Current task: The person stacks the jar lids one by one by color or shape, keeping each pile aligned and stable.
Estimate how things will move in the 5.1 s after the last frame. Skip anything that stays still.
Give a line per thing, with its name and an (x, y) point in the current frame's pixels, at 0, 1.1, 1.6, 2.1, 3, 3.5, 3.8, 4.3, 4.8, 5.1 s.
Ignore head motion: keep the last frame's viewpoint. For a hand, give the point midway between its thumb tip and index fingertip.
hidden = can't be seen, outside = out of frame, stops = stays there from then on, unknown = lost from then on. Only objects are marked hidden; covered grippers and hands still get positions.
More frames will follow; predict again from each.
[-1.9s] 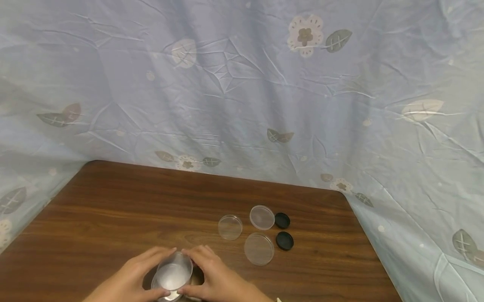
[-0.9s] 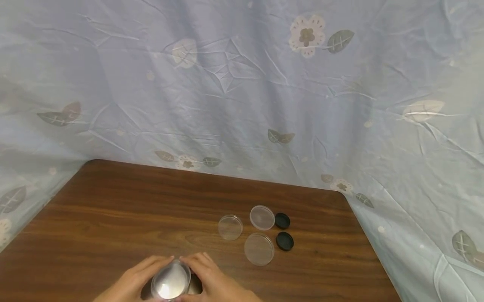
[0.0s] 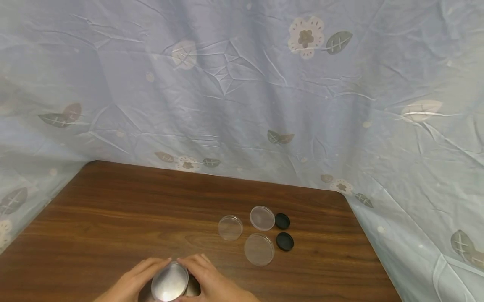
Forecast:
left hand: (170, 282) (171, 285) (170, 283) (170, 282) (172, 239) (188, 216) (200, 215) (215, 219) (224, 224) (225, 225)
right hand: (176, 279) (175, 279) (175, 278) (175, 277) (206, 250) (233, 226) (237, 224) (236, 224) (233, 225) (231, 226)

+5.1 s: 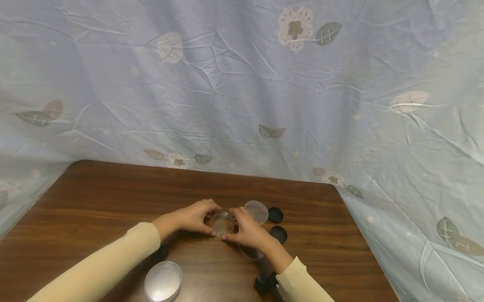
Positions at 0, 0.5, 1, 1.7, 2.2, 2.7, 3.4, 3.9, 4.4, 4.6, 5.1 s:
clear round plastic lid: (222, 224) (221, 224) (221, 224) (217, 219) (210, 224) (197, 233) (170, 260) (165, 266) (164, 274) (164, 276) (163, 278)
left hand: (219, 221) (218, 222) (217, 222) (213, 216) (208, 220) (196, 229) (171, 257) (160, 267) (160, 274) (160, 277) (159, 280)
right hand: (225, 222) (224, 224) (223, 224) (220, 219) (213, 223) (201, 232) (174, 258) (170, 266) (168, 273) (168, 275) (167, 277)

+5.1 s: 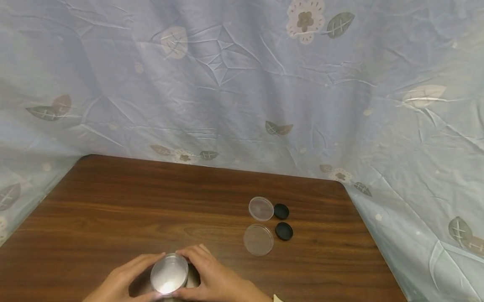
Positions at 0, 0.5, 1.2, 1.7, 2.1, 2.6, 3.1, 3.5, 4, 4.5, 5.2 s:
left hand: (166, 274) (166, 274) (167, 274) (166, 273) (166, 272) (165, 271) (164, 272) (164, 272) (159, 261) (166, 215) (203, 192)
right hand: (174, 272) (175, 270) (175, 270) (174, 271) (173, 271) (173, 270) (174, 268) (174, 269) (183, 261) (217, 230) (257, 210)

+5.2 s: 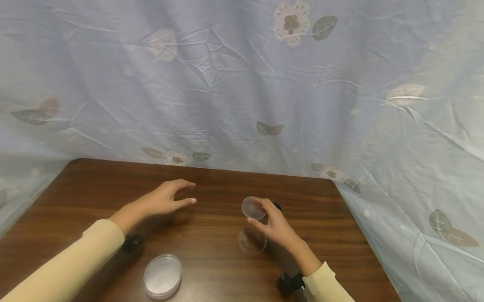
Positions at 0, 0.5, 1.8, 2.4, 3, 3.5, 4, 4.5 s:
frosted translucent plastic lid: (254, 208) (254, 208) (254, 208) (254, 207) (254, 206) (253, 202) (247, 207) (236, 229)
left hand: (196, 193) (216, 194) (248, 204) (249, 207) (249, 206) (248, 202) (241, 206) (232, 227)
right hand: (250, 209) (261, 207) (259, 207) (255, 207) (254, 207) (254, 201) (248, 208) (239, 228)

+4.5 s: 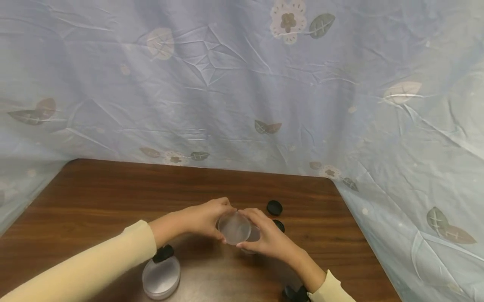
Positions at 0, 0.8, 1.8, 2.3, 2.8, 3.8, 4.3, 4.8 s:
frosted translucent plastic lid: (234, 227) (227, 259) (224, 275) stops
left hand: (231, 226) (222, 256) (218, 273) (218, 272) (220, 273) (233, 248) (240, 221) (244, 226)
right hand: (237, 227) (228, 257) (224, 272) (224, 271) (224, 271) (235, 261) (255, 237) (257, 238)

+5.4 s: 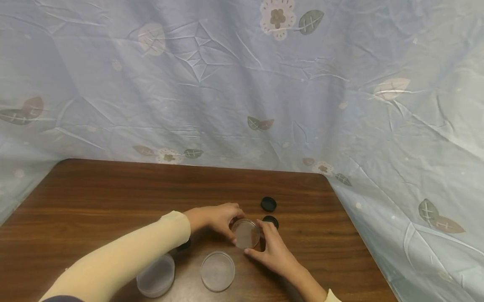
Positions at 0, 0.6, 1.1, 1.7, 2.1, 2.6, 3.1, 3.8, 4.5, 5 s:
large clear plastic lid: (246, 234) (243, 235) (244, 235) (243, 230) (236, 236) (223, 254) (219, 267) stops
left hand: (239, 230) (240, 233) (239, 233) (236, 229) (229, 234) (218, 253) (214, 265) (212, 267) stops
right hand: (249, 235) (247, 236) (247, 237) (245, 231) (239, 236) (227, 256) (222, 267) stops

